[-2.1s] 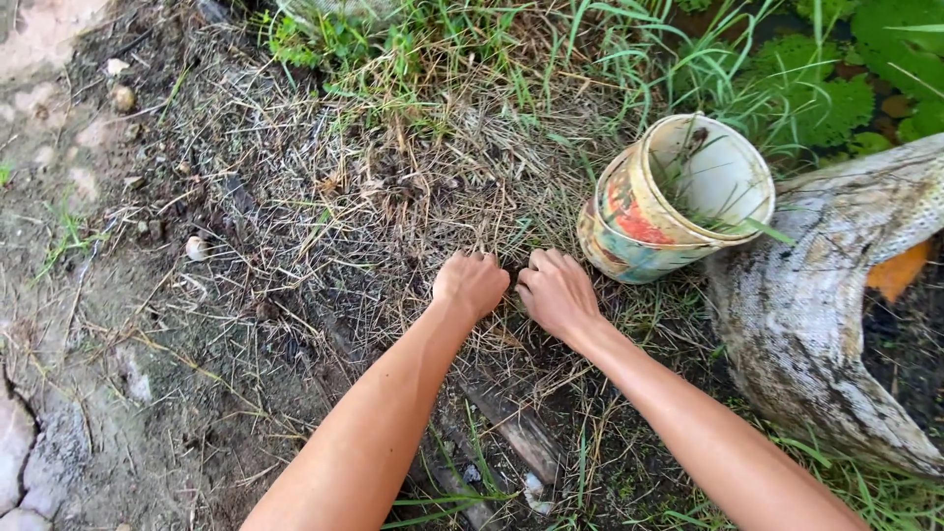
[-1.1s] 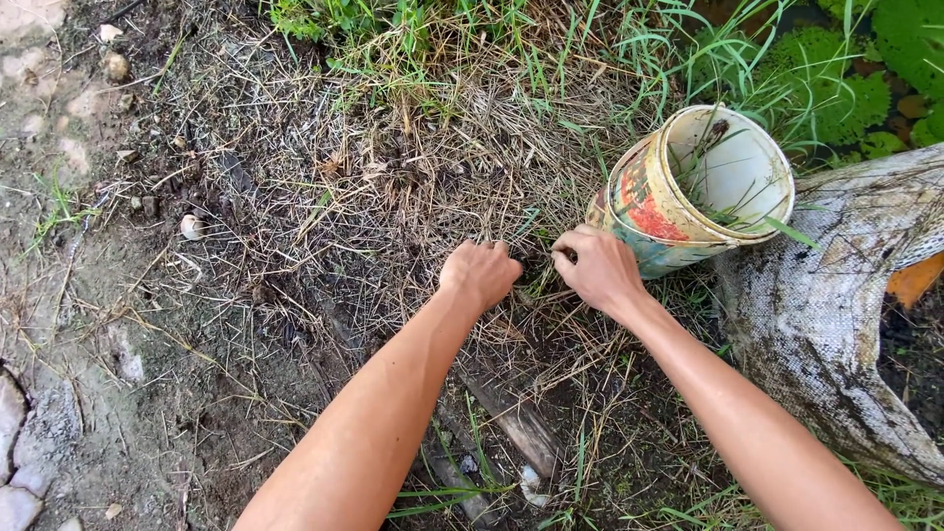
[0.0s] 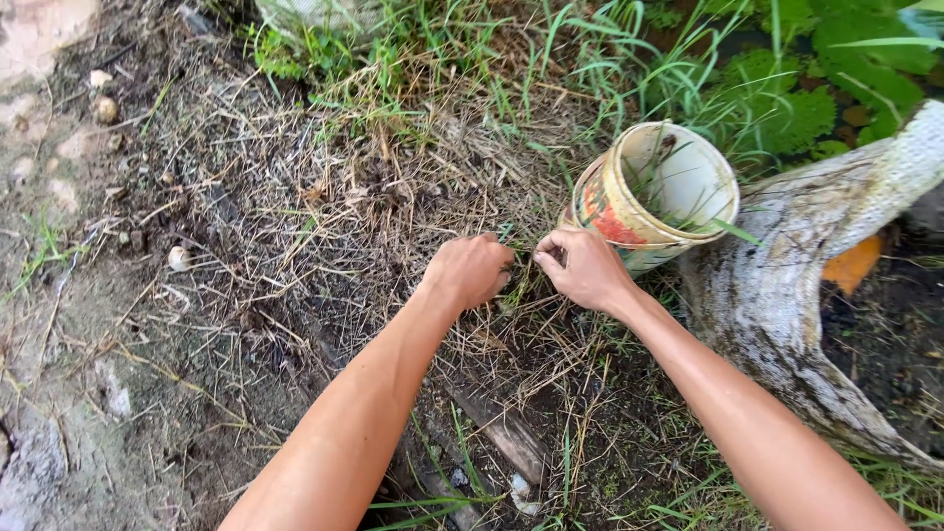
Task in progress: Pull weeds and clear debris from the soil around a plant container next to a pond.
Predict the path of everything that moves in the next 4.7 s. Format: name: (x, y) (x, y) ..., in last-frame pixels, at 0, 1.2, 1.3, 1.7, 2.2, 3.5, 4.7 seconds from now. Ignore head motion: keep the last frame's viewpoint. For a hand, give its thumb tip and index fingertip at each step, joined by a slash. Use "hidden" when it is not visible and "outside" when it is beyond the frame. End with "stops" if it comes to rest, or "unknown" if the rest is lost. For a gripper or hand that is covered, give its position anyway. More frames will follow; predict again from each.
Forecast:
white plastic bucket with worn colorful label: (656, 195) (656, 195) (647, 212) (622, 211) (500, 199) (492, 184) (492, 184)
left hand: (506, 278)/(503, 264) (622, 232)/(636, 194) (636, 216)/(618, 205) (582, 198)/(563, 162) (437, 189)/(432, 160) (546, 279)/(537, 265) (587, 353)/(596, 356)
right hand: (540, 258)/(543, 257) (704, 208)/(723, 212) (704, 218)/(736, 215) (705, 208)/(724, 211) (582, 209)/(582, 160) (621, 277)/(620, 241) (687, 432)/(691, 421)

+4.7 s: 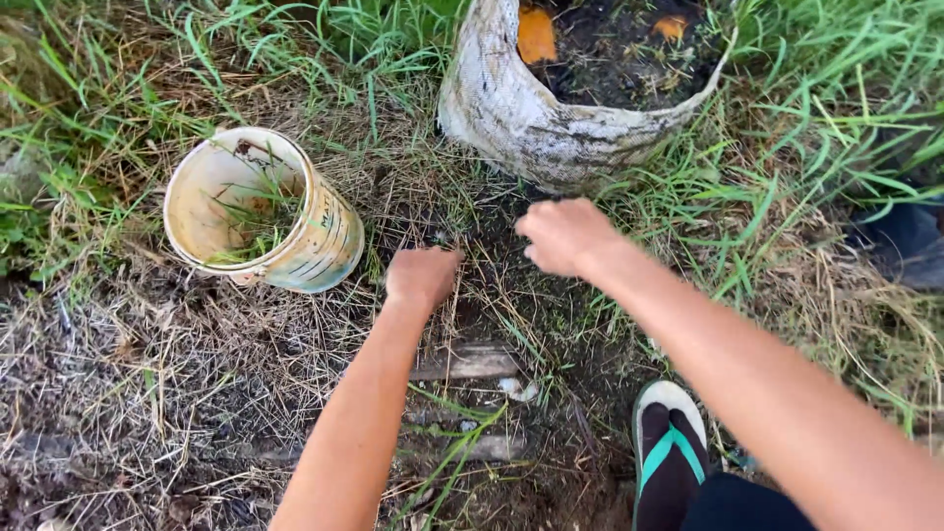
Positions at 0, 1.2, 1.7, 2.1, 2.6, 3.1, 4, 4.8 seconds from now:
left hand: (442, 268)/(453, 264) (436, 282)/(435, 276) (436, 283)/(433, 278) (435, 268)/(434, 267) (413, 244)/(404, 244) (409, 242)/(404, 240) (363, 193)/(354, 167) (226, 218)/(224, 208)
right hand: (536, 255)/(535, 246) (487, 237)/(484, 237) (484, 251)/(480, 251) (483, 240)/(480, 239) (439, 231)/(433, 228) (450, 230)/(440, 230) (390, 170)/(387, 162) (212, 169)/(212, 161)

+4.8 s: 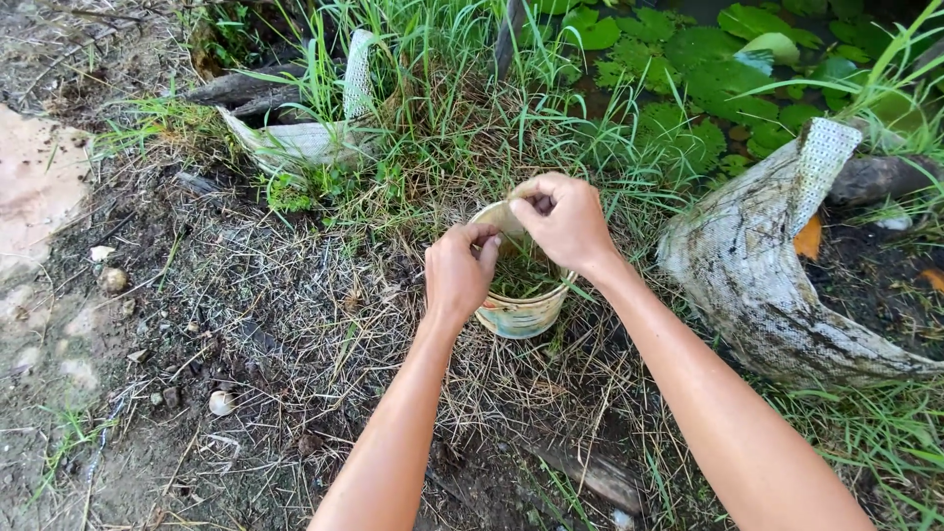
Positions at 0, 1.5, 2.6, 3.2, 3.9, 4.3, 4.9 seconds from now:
white plastic bucket with worn colorful label: (521, 277) (640, 282) (896, 468) outside outside outside outside
left hand: (496, 239)/(493, 232) (596, 259)/(582, 246) (891, 425)/(848, 401) outside outside (775, 470)/(757, 443) (662, 430)/(651, 430)
right hand: (516, 206)/(514, 200) (716, 289)/(722, 290) outside outside outside outside/(935, 521) (701, 457)/(693, 445)

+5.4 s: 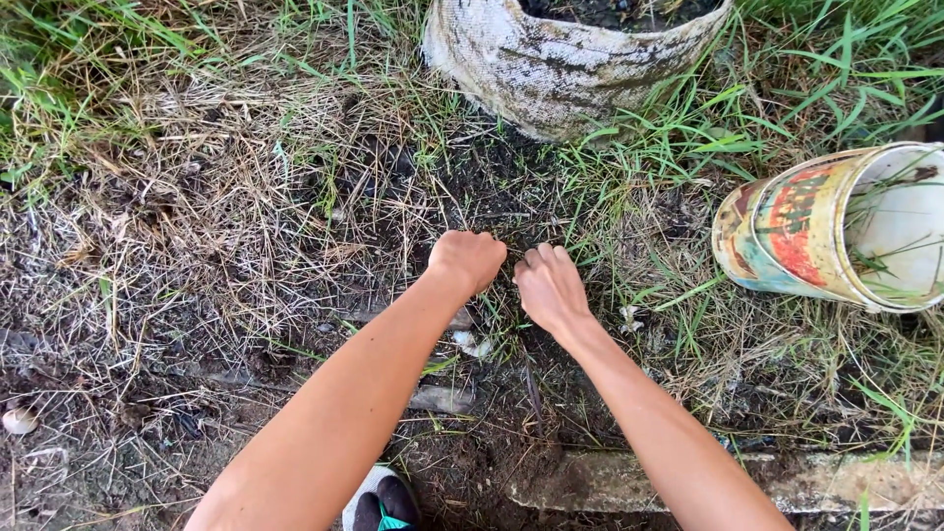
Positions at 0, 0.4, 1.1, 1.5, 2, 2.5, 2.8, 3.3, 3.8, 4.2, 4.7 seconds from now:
left hand: (481, 266)/(482, 267) (486, 279)/(490, 268) (469, 285)/(468, 285) (470, 290)/(471, 285) (475, 288)/(477, 283) (588, 236)/(583, 230) (726, 236)/(729, 222) (871, 220)/(864, 208) (861, 236)/(862, 210) (861, 233)/(881, 214) (644, 231)/(634, 224)
right hand: (524, 283)/(529, 277) (535, 283)/(537, 277) (518, 305)/(517, 299) (500, 322)/(496, 315) (503, 322)/(504, 324) (610, 244)/(614, 236) (759, 243)/(759, 227) (908, 235)/(905, 220) (883, 241)/(880, 234) (905, 251)/(922, 231) (716, 252)/(717, 242)

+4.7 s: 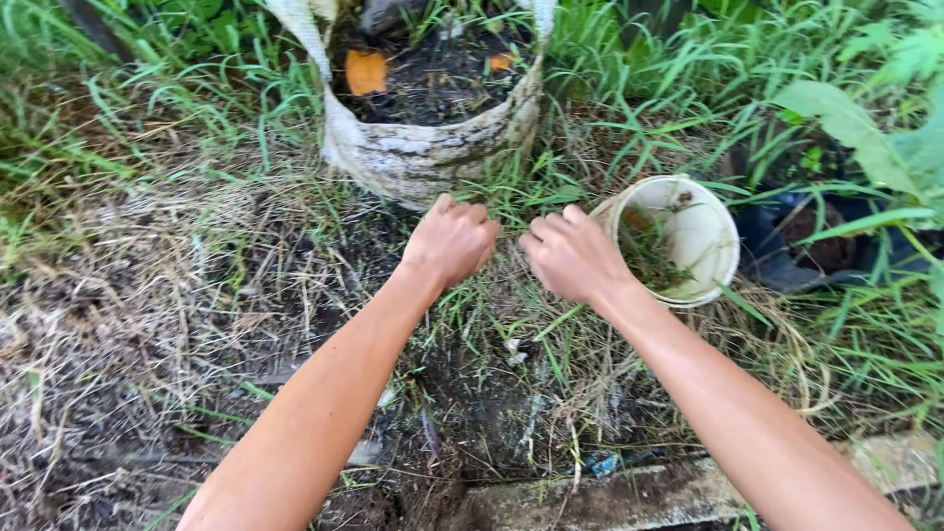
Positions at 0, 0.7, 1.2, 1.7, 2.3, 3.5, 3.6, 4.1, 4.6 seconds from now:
left hand: (487, 243)/(480, 240) (428, 281)/(431, 284) (423, 285)/(428, 283) (424, 284)/(425, 278) (494, 229)/(496, 222) (537, 254)/(545, 229) (517, 267)/(524, 243) (426, 340)/(431, 330) (435, 314)/(443, 306)
right hand: (535, 250)/(536, 242) (484, 276)/(484, 274) (476, 283)/(480, 285) (486, 289)/(487, 290) (506, 239)/(509, 230) (605, 224)/(606, 221) (573, 237)/(573, 232) (470, 291)/(463, 288) (469, 321)/(464, 310)

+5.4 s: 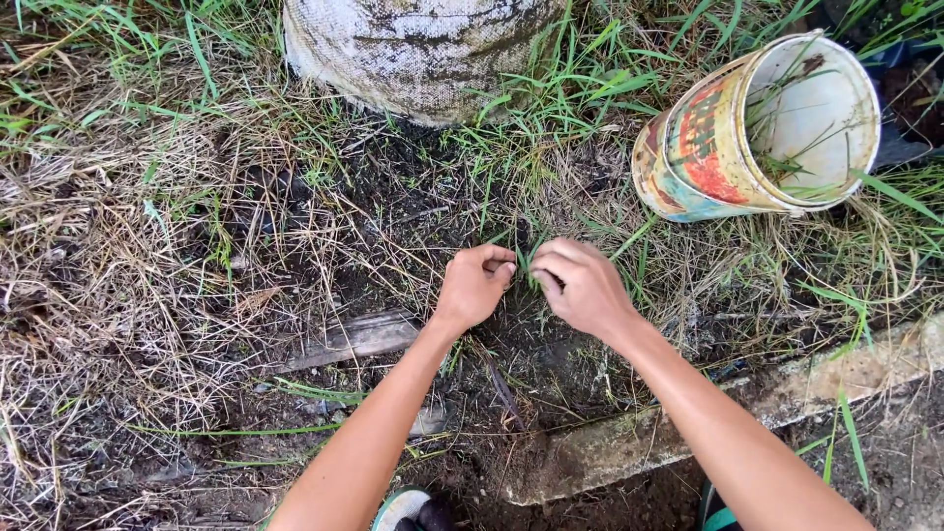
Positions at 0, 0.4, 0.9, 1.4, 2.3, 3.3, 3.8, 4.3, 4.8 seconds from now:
small tuft of green weeds: (527, 263) (558, 265) (574, 263) (560, 274) (552, 196) (562, 219) (568, 208) (556, 197) (717, 170)
left hand: (509, 268)/(514, 258) (545, 260)/(547, 255) (542, 265)/(539, 260) (540, 263)/(529, 266) (498, 182)/(529, 215) (565, 261)/(564, 262) (548, 219)/(546, 216) (550, 202)/(556, 196) (708, 195)/(686, 198)
right hand: (535, 276)/(535, 273) (572, 272)/(572, 266) (593, 270)/(587, 265) (580, 297)/(576, 295) (559, 201)/(557, 195) (563, 212)/(561, 220) (584, 228)/(579, 231) (556, 222)/(553, 232) (736, 183)/(723, 182)

